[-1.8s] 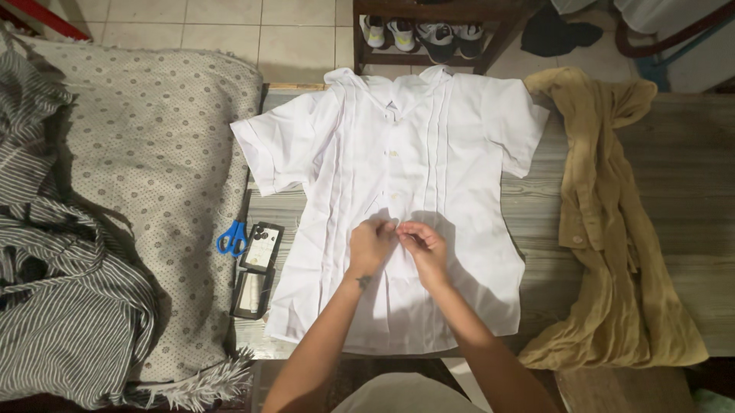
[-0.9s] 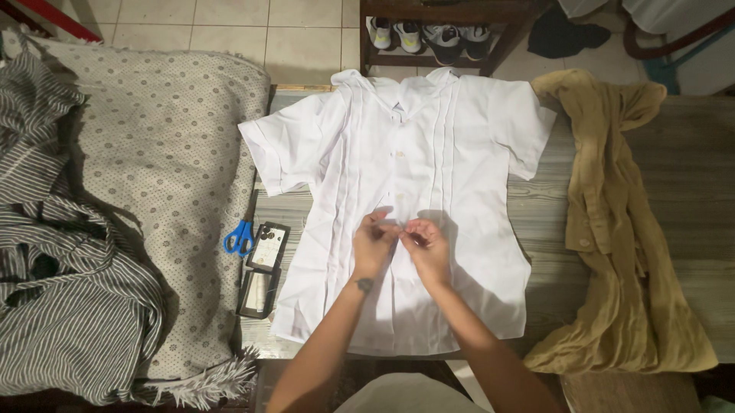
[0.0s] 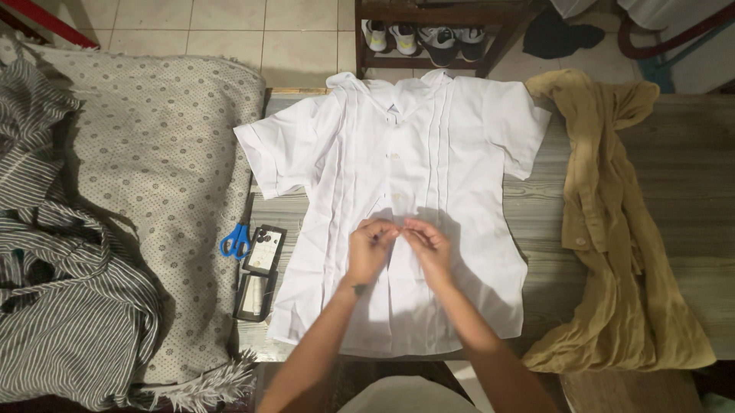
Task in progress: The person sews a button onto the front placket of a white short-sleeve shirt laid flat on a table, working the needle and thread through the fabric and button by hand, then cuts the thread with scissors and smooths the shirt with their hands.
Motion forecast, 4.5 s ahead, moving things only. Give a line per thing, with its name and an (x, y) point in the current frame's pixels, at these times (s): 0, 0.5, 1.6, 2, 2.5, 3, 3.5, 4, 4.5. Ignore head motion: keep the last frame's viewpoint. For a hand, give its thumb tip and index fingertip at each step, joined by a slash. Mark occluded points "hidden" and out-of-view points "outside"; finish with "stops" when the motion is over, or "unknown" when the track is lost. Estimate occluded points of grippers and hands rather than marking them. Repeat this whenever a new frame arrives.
right hand: (406, 233)/(408, 224) (406, 233)/(418, 220) (408, 238)/(421, 236) (408, 237)/(421, 236) (411, 233)/(416, 230) (408, 241)/(409, 232) (410, 237)/(410, 231) (401, 245)/(405, 237) (409, 248)/(409, 245)

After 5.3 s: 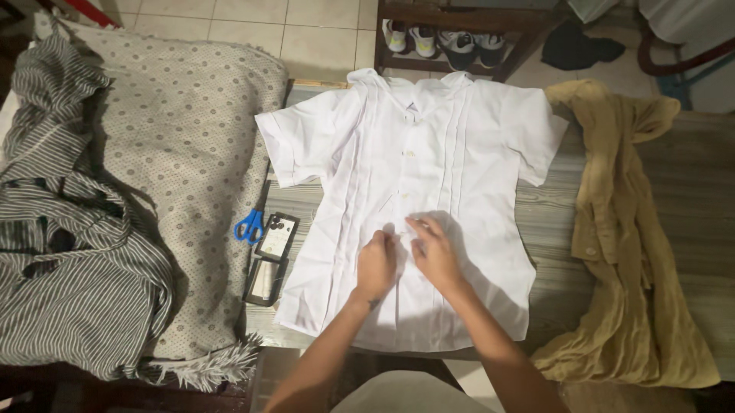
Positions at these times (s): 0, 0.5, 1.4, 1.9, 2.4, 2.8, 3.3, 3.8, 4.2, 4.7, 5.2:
blue-handled scissors: (253, 219) (253, 219) (265, 205) (390, 254) (400, 246) (401, 246) (363, 220) (273, 198) stops
sewing needle with white thread: (393, 234) (410, 244) (421, 236) (418, 242) (413, 243) (414, 243) (418, 250) (419, 245) (388, 204) (285, 222) (233, 222)
left hand: (390, 239)/(386, 243) (409, 252)/(409, 245) (285, 218)/(274, 216) (384, 268)/(385, 259) (396, 261)/(395, 250) (395, 259)/(396, 246) (353, 234)/(355, 222) (296, 212)/(292, 195) (362, 221)/(367, 220) (265, 234)/(266, 232) (208, 233)/(209, 234)
right hand: (414, 242)/(411, 227) (416, 239)/(412, 239) (421, 242)/(424, 241) (418, 245)/(419, 241) (413, 248)/(415, 243) (414, 247)/(414, 242) (417, 255)/(418, 251) (425, 247)/(419, 244) (446, 181)/(443, 181) (398, 156)/(397, 158) (319, 194)/(310, 177)

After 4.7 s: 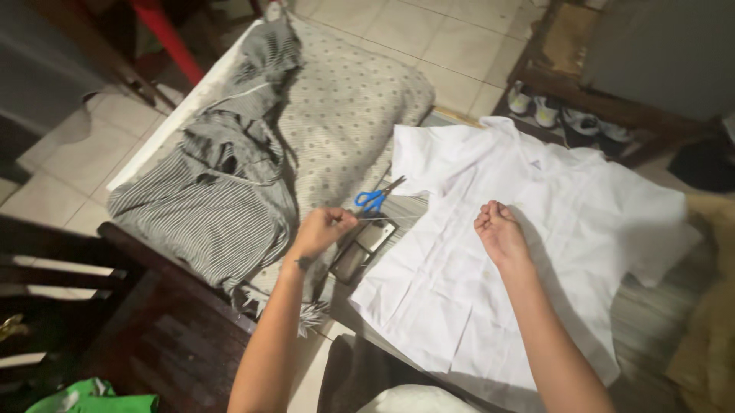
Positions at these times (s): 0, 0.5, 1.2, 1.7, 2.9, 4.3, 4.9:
sewing needle with white thread: (370, 219) (332, 201) (394, 200) (385, 196) (374, 255) (386, 204) (459, 198)
left hand: (352, 222)/(351, 221) (312, 202)/(311, 203) (368, 201)/(368, 206) (293, 183)/(295, 183) (365, 256)/(365, 255) (356, 202)/(353, 208) (444, 191)/(447, 184)
right hand: (492, 201)/(490, 202) (409, 206)/(409, 189) (421, 188)/(420, 185) (483, 185)/(480, 179) (374, 265)/(374, 254) (468, 202)/(465, 204) (468, 201)/(468, 200)

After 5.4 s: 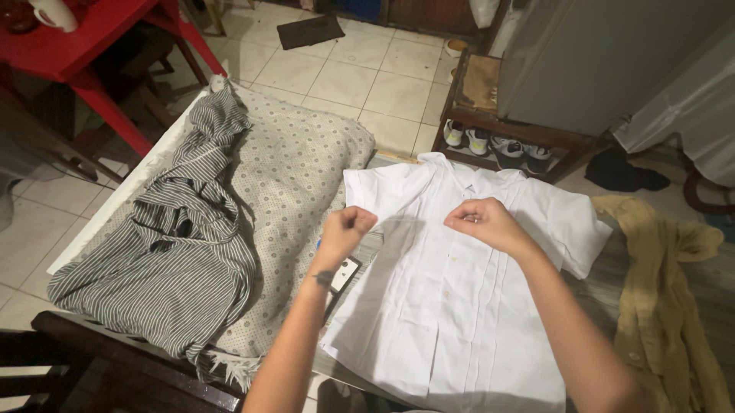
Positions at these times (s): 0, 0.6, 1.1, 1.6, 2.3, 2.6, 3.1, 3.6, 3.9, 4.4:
sewing needle with white thread: (408, 221) (426, 227) (423, 226) (428, 233) (406, 215) (403, 212) (404, 211) (406, 210) (407, 209) (416, 212)
left hand: (376, 220)/(376, 223) (421, 230)/(420, 229) (418, 230)/(420, 231) (417, 238)/(420, 236) (409, 222)/(404, 224) (407, 221)/(400, 222) (411, 218)/(402, 227) (411, 214)/(404, 219) (410, 214)/(405, 209) (415, 217)/(415, 214)
right hand: (448, 223)/(447, 223) (432, 229)/(431, 226) (431, 231)/(427, 222) (437, 227)/(437, 224) (412, 224)/(407, 216) (409, 221)/(405, 214) (413, 220)/(408, 214) (413, 218)/(408, 213) (413, 218)/(408, 215) (425, 213)/(420, 212)

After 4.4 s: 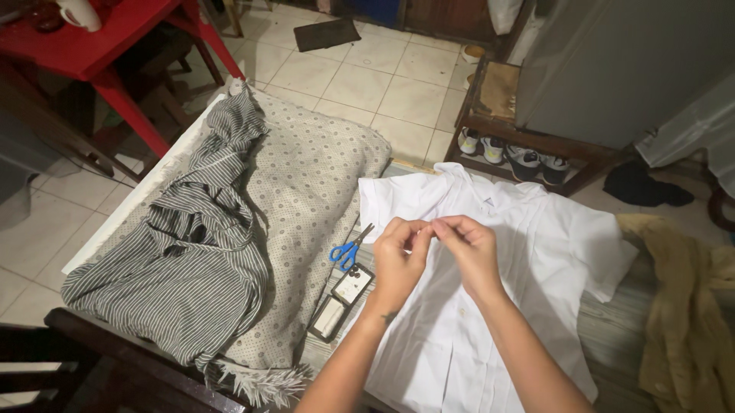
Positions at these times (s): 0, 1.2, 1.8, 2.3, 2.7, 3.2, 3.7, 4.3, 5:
sewing needle with white thread: (431, 225) (425, 244) (368, 245) (349, 231) (337, 203) (427, 165) (445, 153) (503, 147) (389, 222)
left hand: (430, 230)/(431, 227) (395, 245)/(405, 241) (354, 231)/(354, 238) (332, 216)/(338, 218) (326, 188)/(331, 194) (418, 156)/(420, 161) (436, 157)/(457, 169) (498, 152)/(519, 176) (386, 213)/(390, 222)
right hand: (440, 226)/(435, 224) (567, 259)/(572, 257) (717, 370)/(724, 369) (723, 389)/(732, 389) (681, 345)/(694, 345) (437, 173)/(418, 179) (471, 131)/(462, 130) (537, 114)/(526, 116) (727, 205)/(720, 203)

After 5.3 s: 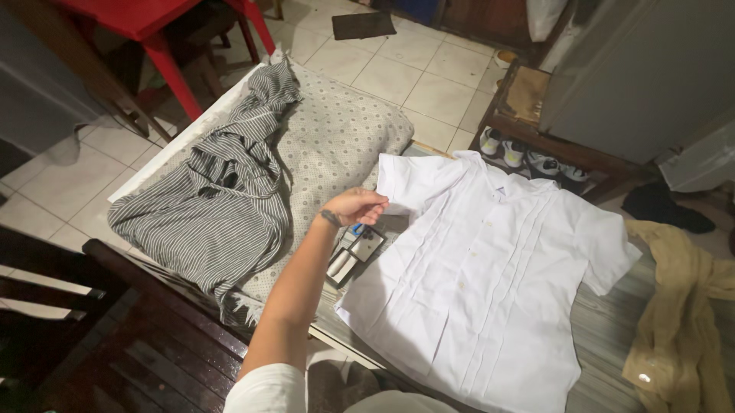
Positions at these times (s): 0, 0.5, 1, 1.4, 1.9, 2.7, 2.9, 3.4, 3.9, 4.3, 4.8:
blue-handled scissors: (350, 231) (350, 231) (350, 231) (350, 231) (368, 212) (418, 254) (442, 262) (445, 258) (455, 233) (372, 215) hidden
sewing needle with white thread: (393, 204) (396, 217) (418, 237) (428, 225) (451, 225) (468, 219) (467, 216) (468, 209) (474, 205) (480, 209) (471, 239)
left hand: (391, 194)/(393, 204) (388, 207)/(389, 215) (416, 228)/(414, 235) (410, 226)/(410, 234) (369, 213)/(366, 208) (416, 264)/(416, 245) (442, 282)/(443, 261) (445, 281)/(443, 258) (456, 256)/(450, 234) (376, 228)/(370, 201) (384, 224)/(373, 216)

